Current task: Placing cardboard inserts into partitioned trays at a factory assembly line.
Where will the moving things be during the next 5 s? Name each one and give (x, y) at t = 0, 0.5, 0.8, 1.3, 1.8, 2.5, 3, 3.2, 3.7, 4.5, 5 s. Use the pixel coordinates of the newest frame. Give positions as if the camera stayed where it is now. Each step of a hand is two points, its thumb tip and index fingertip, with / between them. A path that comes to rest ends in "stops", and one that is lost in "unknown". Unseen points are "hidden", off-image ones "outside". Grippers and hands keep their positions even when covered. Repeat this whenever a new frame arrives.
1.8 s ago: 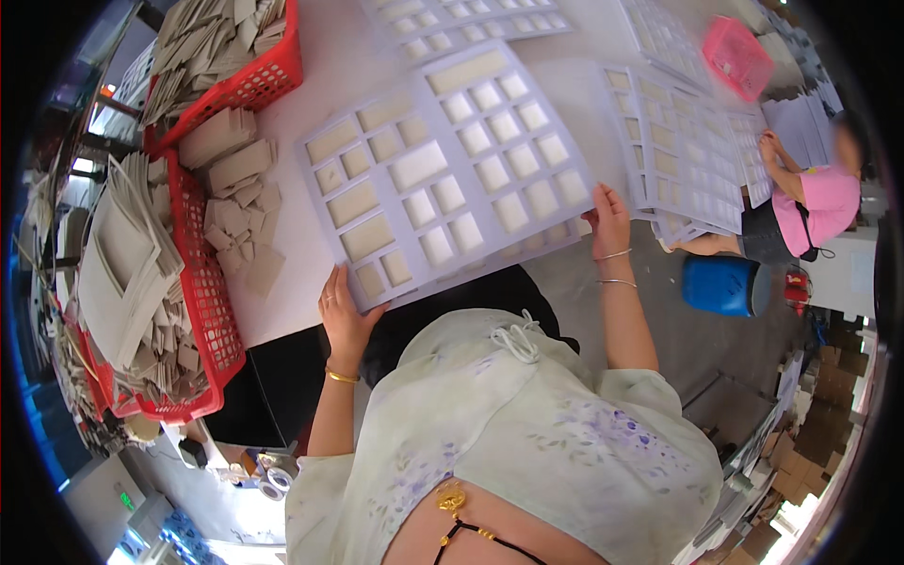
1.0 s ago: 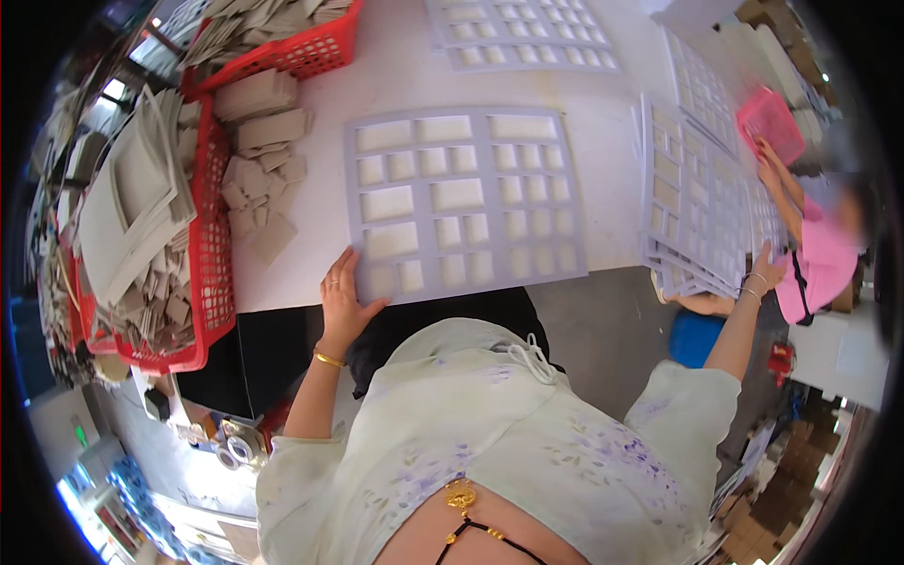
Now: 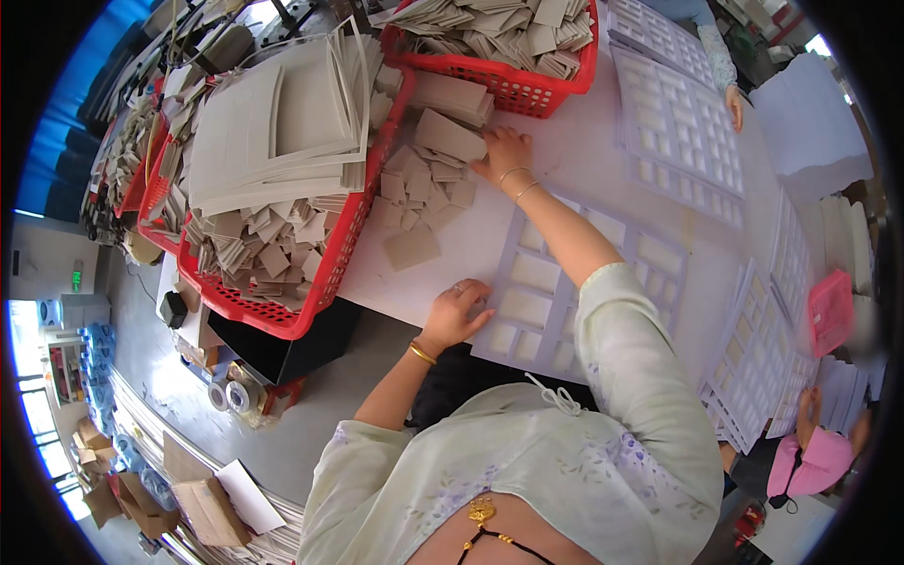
long cardboard strip: (449, 136) (448, 141) (510, 171) (658, 255) (651, 250) (649, 249) (657, 254) stops
rectangular cardboard insert: hidden hidden hidden hidden hidden hidden hidden hidden (550, 40) (640, 135) (613, 231)
rectangular cardboard insert: hidden hidden hidden hidden hidden hidden hidden hidden hidden (517, 56) (538, 58)
left hand: (489, 310)/(486, 293) (486, 309)/(484, 295) (485, 309)/(484, 293) (477, 310)/(482, 286) (478, 308)/(482, 286) (482, 311)/(482, 289) (483, 248)/(486, 230) (499, 144)/(500, 136) (514, 54)/(502, 45) (512, 51)/(506, 47) (514, 67)/(503, 59)
right hand: (476, 166)/(484, 133) (472, 168)/(483, 138) (532, 198)/(542, 172) (676, 277)/(680, 253) (663, 268)/(666, 250) (655, 262)/(659, 265) (637, 148)/(641, 151) (584, 69)/(590, 74) (554, 51)/(556, 57) (637, 165)/(636, 171) (619, 229)/(617, 227)

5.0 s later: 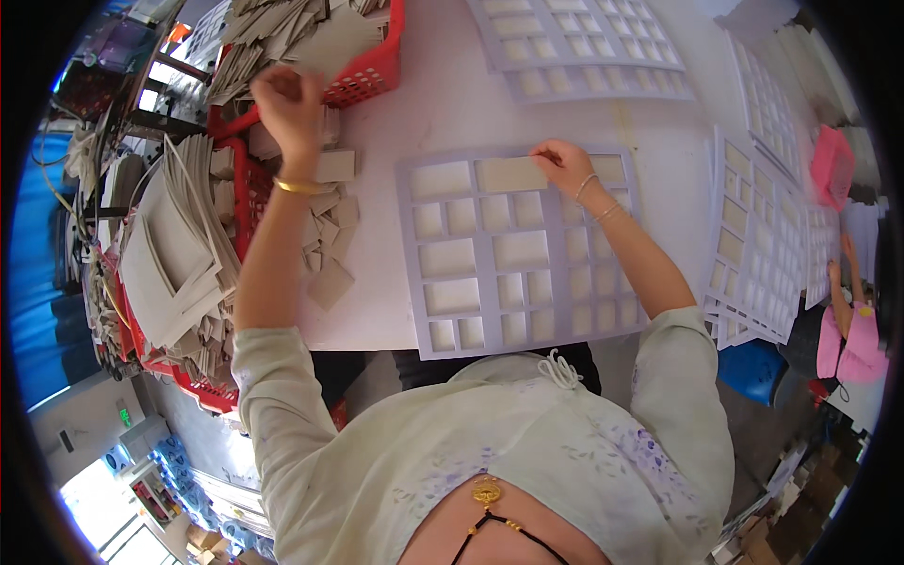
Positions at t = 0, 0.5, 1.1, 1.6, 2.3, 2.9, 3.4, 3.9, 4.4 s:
rectangular cardboard insert: (333, 47) (433, 181) (440, 181) (444, 181) (430, 189) stops
small cardboard insert: hidden hidden hidden hidden hidden hidden hidden (326, 301) (466, 207)
small cardboard insert: hidden hidden hidden hidden hidden hidden hidden (194, 358) (398, 232)
left hand: (314, 73)/(299, 74) (404, 180)/(403, 169) (412, 189)/(414, 176) (425, 193)/(429, 188) (395, 281)/(392, 264) (252, 341)/(238, 329) (224, 334)/(221, 334) (196, 364)/(189, 360) (380, 237)/(378, 222)
right hand: (536, 157)/(534, 155) (521, 157)/(522, 152) (522, 174)/(520, 167) (513, 188)/(509, 184) (515, 179)/(514, 175) (262, 357)/(260, 348) (270, 339)/(263, 336) (343, 279)/(341, 274) (480, 195)/(473, 184)

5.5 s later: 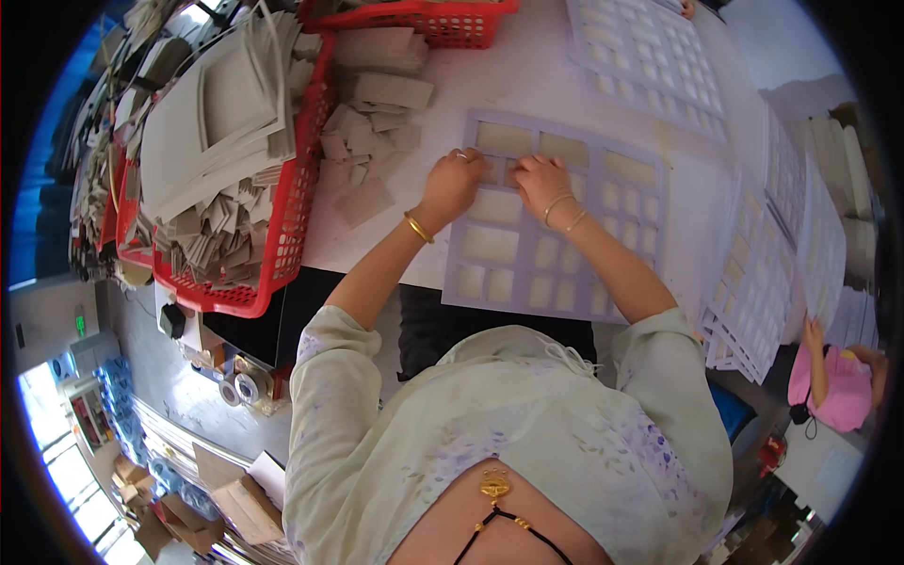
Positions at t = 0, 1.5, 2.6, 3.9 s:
small cardboard insert: hidden hidden (224, 226) (638, 183)
small cardboard insert: hidden hidden (224, 268) (545, 180)
left hand: (476, 176)/(487, 170) (245, 233)/(238, 232) (232, 253)/(223, 245) (533, 169)/(537, 165)
right hand: (524, 187)/(518, 181) (506, 179)/(492, 160) (249, 212)/(247, 207) (643, 185)/(643, 184)

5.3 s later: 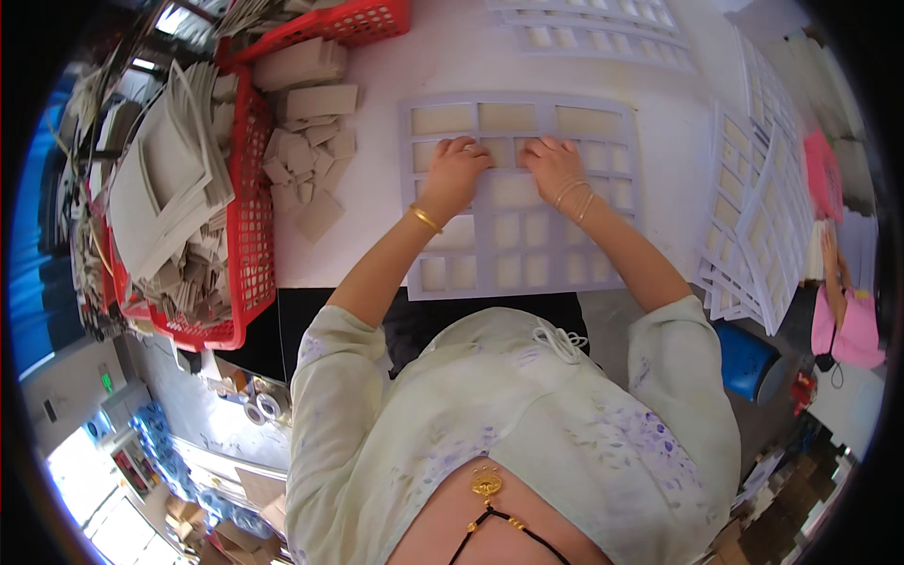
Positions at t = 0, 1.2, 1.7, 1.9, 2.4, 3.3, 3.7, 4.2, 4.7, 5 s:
wide cardboard insert: hidden (341, 224) (465, 171) (480, 181) (453, 190) (439, 195) stops
wide cardboard insert: hidden (324, 230) (378, 215) (433, 235) (446, 232) stops
small cardboard insert: hidden hidden hidden hidden hidden (338, 148) (338, 148) (365, 138) (468, 239) (474, 272)
small cardboard insert: hidden hidden hidden hidden hidden hidden hidden (314, 158) (382, 232) (426, 274)
left hand: (471, 172)/(488, 163) (331, 238)/(316, 229) (367, 229)/(356, 217) (418, 235)/(410, 219) (425, 234)/(418, 213) (420, 215)/(428, 199) (341, 168)/(331, 159) (331, 166)/(326, 159) (368, 235)/(363, 224) (410, 270)/(411, 259)
right hand: (535, 167)/(528, 162) (366, 221)/(353, 201) (486, 158)/(486, 151) (499, 167)/(498, 161) (470, 173)/(470, 167) (477, 207)/(466, 201) (380, 154)/(369, 135) (377, 142)/(376, 138) (489, 236)/(485, 220) (489, 261)/(484, 249)

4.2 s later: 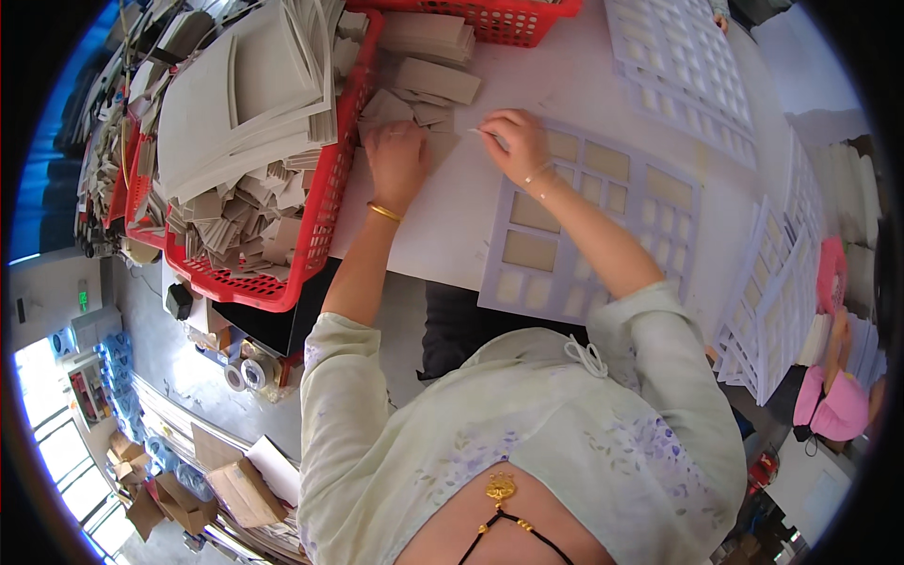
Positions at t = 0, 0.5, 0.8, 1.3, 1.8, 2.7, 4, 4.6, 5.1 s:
white partitioned tray: (596, 226) (596, 226) (596, 226) (596, 226) (596, 226) (599, 234) (696, 244) (769, 296) (792, 294)
small cardboard insert: (480, 133) (550, 260) (543, 292) (533, 288) (532, 287) (529, 289) hidden hidden hidden
small cardboard insert: (410, 133) (466, 230) (496, 283) (502, 283) (504, 283) (503, 284) hidden hidden hidden
left hand: (424, 147)/(423, 138) (451, 228)/(451, 216) (482, 275)/(486, 265) (504, 268)/(511, 264) (495, 282)/(499, 272) (493, 297)/(498, 291) (510, 278)/(511, 283) (513, 266)/(513, 265) (561, 127)/(552, 113)
right hand: (484, 141)/(485, 136) (565, 262)/(565, 247) (556, 285)/(554, 273) (540, 278)/(537, 272) (540, 289)/(542, 283) (545, 308)/(542, 297) (757, 317)/(756, 301) (775, 370)/(774, 386) (754, 170)/(763, 173)

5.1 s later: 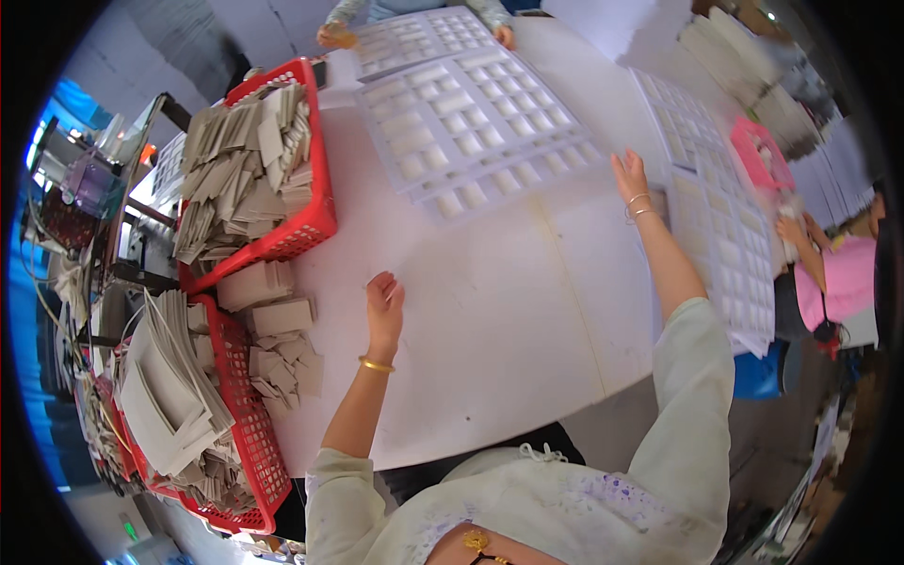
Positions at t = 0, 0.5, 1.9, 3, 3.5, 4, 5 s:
stack of empty white partitioned trays: (473, 124) (457, 126) (448, 356) (417, 383) (440, 366) (450, 368) (434, 375)
long cardboard strip: (281, 316) (281, 316) (281, 316) (285, 309) (460, 218) (501, 232) (495, 236)
left hand: (400, 287)/(390, 276) (412, 203)/(395, 194) (400, 451)/(386, 429) (369, 429)/(377, 423) (360, 428)/(360, 409) (350, 435)/(347, 407) (375, 434)/(358, 413)
right hand: (614, 158)/(627, 149) (590, 124)/(595, 138) (610, 349)/(615, 343) (326, 305)/(322, 287) (504, 218)/(485, 185) (540, 228)/(522, 205) (532, 236)/(516, 228)

